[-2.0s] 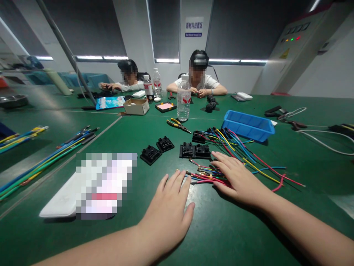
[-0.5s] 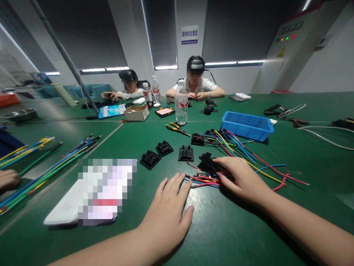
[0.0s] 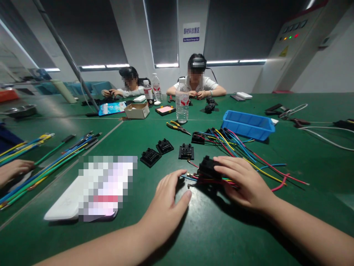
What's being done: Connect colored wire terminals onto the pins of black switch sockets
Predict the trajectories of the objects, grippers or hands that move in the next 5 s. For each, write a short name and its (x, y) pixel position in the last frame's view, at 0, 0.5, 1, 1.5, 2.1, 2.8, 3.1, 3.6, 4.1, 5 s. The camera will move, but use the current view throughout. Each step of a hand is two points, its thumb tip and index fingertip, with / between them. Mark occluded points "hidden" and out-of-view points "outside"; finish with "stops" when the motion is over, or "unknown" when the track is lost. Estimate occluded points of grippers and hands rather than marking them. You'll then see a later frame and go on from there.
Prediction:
black switch socket: (210, 170) (201, 204) (201, 204) (201, 210) (205, 212) stops
short red wire: (209, 171) (209, 171) (209, 171) (209, 171) (209, 171) (210, 169) (210, 174) (207, 180) (209, 184) (211, 202)
left hand: (188, 192)/(187, 174) (185, 194)/(193, 184) (198, 203)/(198, 190) (196, 208)/(198, 195) (202, 220)/(198, 204) (202, 220)/(198, 203) (196, 203)/(192, 191) (184, 187)/(184, 183) (185, 187)/(185, 185) (193, 199)/(193, 198)
right hand: (225, 182)/(213, 171) (220, 209)/(208, 206) (221, 219)/(209, 213) (218, 229)/(207, 218) (222, 177)/(219, 171) (224, 173)/(223, 173) (227, 172)/(226, 174) (228, 174)/(227, 177) (224, 177)/(223, 179) (219, 208)/(212, 207)

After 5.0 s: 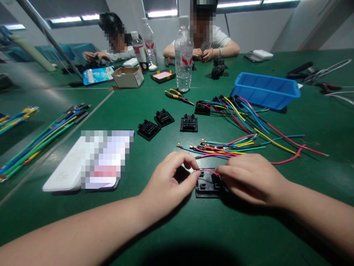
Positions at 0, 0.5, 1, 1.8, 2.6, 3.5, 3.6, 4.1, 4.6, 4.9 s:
black switch socket: (209, 183) (210, 183) (210, 183) (207, 177) stops
short red wire: (218, 174) (219, 174) (219, 173) (220, 174) (216, 178) (211, 179) stops
left hand: (196, 171)/(197, 171) (202, 181)/(203, 173) (201, 180)/(202, 174) (200, 180)/(202, 172) (201, 181)/(201, 180) (202, 180)/(201, 180) (201, 180)/(201, 179) (201, 180)/(202, 179) (196, 182)/(202, 179) (196, 180)/(199, 180)

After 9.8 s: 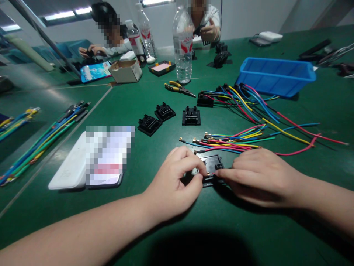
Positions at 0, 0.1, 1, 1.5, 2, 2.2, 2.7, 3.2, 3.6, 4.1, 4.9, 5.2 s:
left hand: (198, 175)/(206, 180) (198, 174)/(206, 180) (198, 178)/(203, 181) (196, 178)/(202, 181) (198, 178)/(202, 180) (198, 179)/(203, 181) (198, 178)/(203, 180) (197, 179)/(202, 181) (197, 178)/(202, 180) (199, 178)/(203, 181) (200, 167)/(202, 161) (202, 168)/(205, 160)

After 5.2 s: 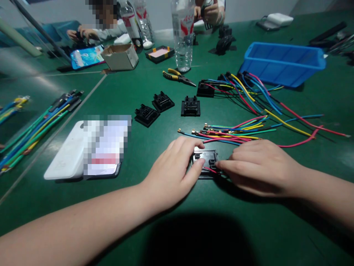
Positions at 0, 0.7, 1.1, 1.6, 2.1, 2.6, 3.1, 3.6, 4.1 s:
long red wire: (274, 145) (274, 145) (274, 145) (274, 145) (274, 145) (260, 140) (260, 141) (262, 142) (262, 147)
right hand: (229, 174)/(218, 168) (229, 172)/(218, 169) (229, 171)/(218, 167) (229, 171)/(219, 167) (230, 142)/(228, 138) (229, 142)/(228, 137) (231, 141)/(228, 138) (232, 141)/(228, 139) (232, 147)/(227, 144)

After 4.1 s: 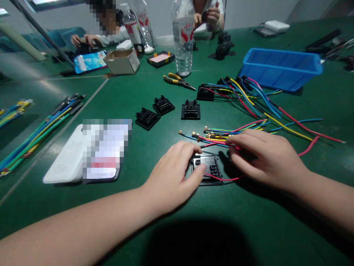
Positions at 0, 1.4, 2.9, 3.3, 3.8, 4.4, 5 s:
black switch socket: (207, 170) (204, 168) (200, 164) stops
short red wire: (221, 180) (219, 178) (217, 171) stops
long red wire: (262, 151) (261, 159) (260, 160) (261, 159) (260, 159) (262, 159) (266, 161)
right hand: (232, 151)/(227, 148) (232, 161)/(222, 156) (234, 165)/(224, 160) (233, 163)/(225, 160) (232, 164)/(225, 160) (230, 166)/(219, 162) (231, 168)/(217, 163)

